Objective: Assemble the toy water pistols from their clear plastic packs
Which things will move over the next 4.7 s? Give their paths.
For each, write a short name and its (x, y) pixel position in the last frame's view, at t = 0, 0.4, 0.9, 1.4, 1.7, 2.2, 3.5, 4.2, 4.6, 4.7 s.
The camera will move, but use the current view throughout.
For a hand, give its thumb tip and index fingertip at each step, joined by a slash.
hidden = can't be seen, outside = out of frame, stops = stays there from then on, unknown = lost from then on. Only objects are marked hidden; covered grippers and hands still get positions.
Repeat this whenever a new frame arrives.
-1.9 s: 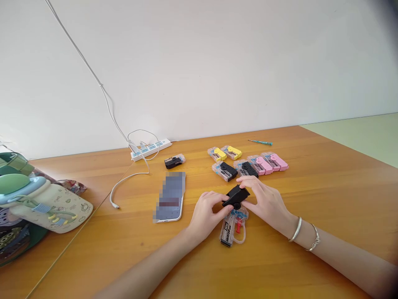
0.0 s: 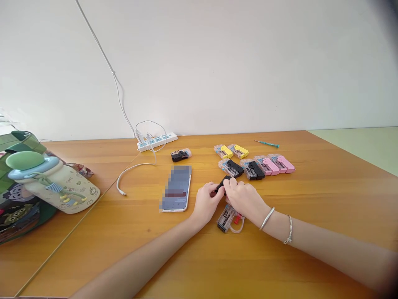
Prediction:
black water pistol grip: (221, 185) (217, 181) (233, 184) (232, 193) (231, 198) (230, 200) (225, 199) (227, 199) (229, 201) (230, 204)
left hand: (223, 187)/(218, 199) (220, 183)/(223, 192) (227, 192)/(231, 189) (225, 191)/(234, 193) (229, 188)/(232, 198) (232, 195)/(236, 197) (224, 189)/(224, 199) (229, 188)/(234, 195) (232, 197)/(236, 197) (233, 200)/(236, 199)
right hand: (230, 189)/(230, 190) (226, 180)/(227, 181) (244, 186)/(243, 188) (243, 191)/(232, 187) (240, 193)/(234, 191) (241, 197)/(235, 193) (239, 187)/(236, 192) (238, 196)/(231, 193) (237, 196)/(237, 195) (237, 199)/(241, 204)

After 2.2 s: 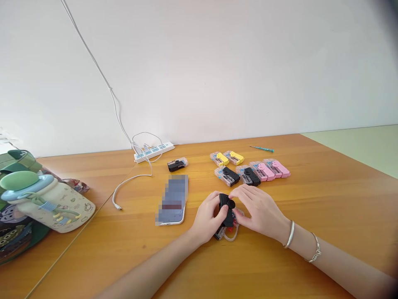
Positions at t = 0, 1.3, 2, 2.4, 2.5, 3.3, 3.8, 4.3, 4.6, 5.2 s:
black water pistol grip: (226, 210) (221, 208) (223, 209) (225, 211) (225, 214) (225, 213) (219, 200) (226, 202) (227, 204) (230, 207)
left hand: (228, 204)/(232, 207) (219, 198)/(220, 209) (225, 197)/(230, 204) (228, 207)/(232, 206) (229, 210)/(232, 209) (228, 210)/(231, 210) (219, 194)/(222, 198) (228, 205)/(231, 204) (229, 207)/(232, 205) (234, 214)/(239, 211)
right hand: (236, 206)/(231, 202) (235, 196)/(232, 201) (234, 205)/(226, 202) (232, 206)/(233, 205) (233, 208)/(236, 214) (233, 208)/(236, 215) (236, 200)/(226, 196) (234, 201)/(234, 204) (233, 201)/(229, 199) (236, 193)/(239, 198)

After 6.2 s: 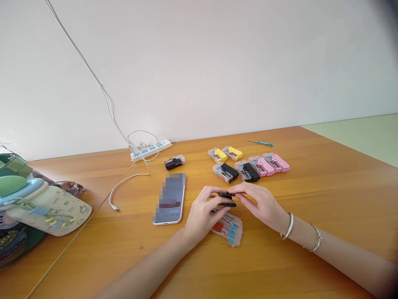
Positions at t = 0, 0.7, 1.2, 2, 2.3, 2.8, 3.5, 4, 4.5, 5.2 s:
black water pistol grip: (226, 200) (227, 201) (228, 202) (227, 201) (227, 200) (227, 202) (228, 203) (230, 205) (231, 205) (238, 183)
left hand: (228, 206)/(233, 204) (227, 207)/(234, 204) (229, 208)/(235, 206) (228, 207)/(234, 206) (228, 207)/(234, 204) (228, 208)/(235, 206) (227, 209)/(234, 207) (230, 210)/(236, 209) (233, 209)/(235, 207) (232, 213)/(233, 196)
right hand: (238, 195)/(229, 194) (237, 198)/(232, 192) (236, 192)/(232, 189) (240, 196)/(231, 195) (239, 196)/(230, 195) (240, 193)/(233, 195) (239, 200)/(234, 202) (240, 202)/(239, 210) (241, 199)/(239, 208) (237, 187)/(235, 181)

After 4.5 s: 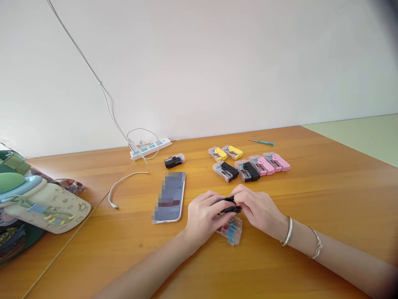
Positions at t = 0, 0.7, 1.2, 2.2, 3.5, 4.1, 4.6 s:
clear water pistol body with black tip: (231, 230) (231, 230) (228, 214) (216, 192) (224, 197) (215, 186) (210, 181)
black water pistol grip: (231, 204) (238, 182) (247, 184) (234, 197) (234, 204) (224, 191) (218, 183)
left hand: (233, 209)/(235, 206) (232, 212)/(233, 195) (234, 213)/(229, 202) (214, 187)/(215, 185) (228, 204)/(226, 196) (218, 189)/(211, 179) (212, 177)/(209, 170)
right hand: (241, 199)/(238, 207) (237, 187)/(235, 180) (238, 184)/(241, 177) (232, 194)/(229, 189) (233, 198)/(228, 191) (235, 189)/(230, 183) (236, 198)/(229, 203)

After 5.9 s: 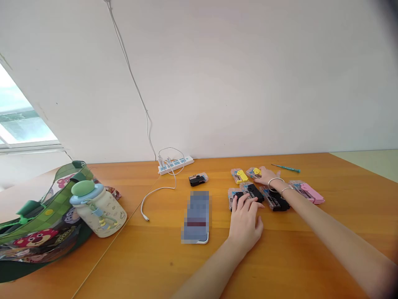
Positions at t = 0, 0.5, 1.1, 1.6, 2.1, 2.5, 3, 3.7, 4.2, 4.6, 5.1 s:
clear water pistol body with yellow tip: (252, 173) (258, 194) (250, 199) (253, 202) (260, 221) (259, 219) (262, 227) (263, 220) (276, 226) (277, 235) (274, 267)
yellow water pistol grip: (258, 172) (268, 194) (262, 205) (265, 204) (272, 207) (266, 205) (269, 212) (270, 205) (276, 205) (281, 200) (275, 210)
left hand: (258, 218)/(266, 208) (253, 204)/(250, 202) (250, 201)/(242, 188) (251, 200)/(246, 188) (258, 207)/(260, 199) (258, 208)/(254, 198) (260, 214)/(259, 205) (258, 207)/(257, 198) (266, 219)/(264, 205) (271, 221)/(269, 211) (281, 240)/(281, 240)
right hand: (253, 167)/(253, 162) (257, 204)/(263, 186) (261, 213)/(259, 195) (266, 210)/(257, 195) (274, 199)/(269, 196) (269, 210)/(259, 197) (271, 214)/(262, 205) (269, 207)/(260, 192) (275, 207)/(266, 202) (285, 198)/(278, 195) (279, 205)/(272, 206)

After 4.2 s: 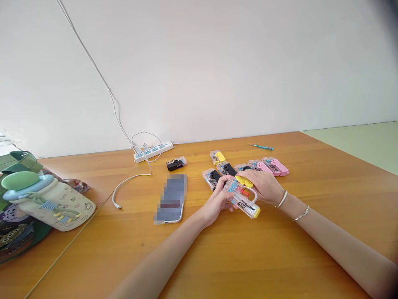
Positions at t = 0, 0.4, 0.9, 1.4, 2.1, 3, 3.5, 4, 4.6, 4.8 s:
clear water pistol body with yellow tip: (242, 199) (241, 206) (238, 234) (236, 225) stops
yellow water pistol grip: (244, 180) (250, 175) (242, 185) (238, 189) (228, 177) (231, 185) (225, 177) stops
left hand: (233, 194)/(233, 182) (237, 195)/(237, 186) (246, 210)/(247, 210) (233, 190)/(230, 195) (227, 184)/(227, 194) (229, 188)/(229, 200) (223, 183)/(225, 193) (225, 183)/(226, 193) stops
right hand: (243, 182)/(236, 179) (253, 174)/(247, 172) (247, 180)/(241, 181) (234, 189)/(234, 182) (236, 185)/(235, 181) (243, 185)/(238, 187) (238, 185)/(237, 190) (234, 185)/(229, 182) stops

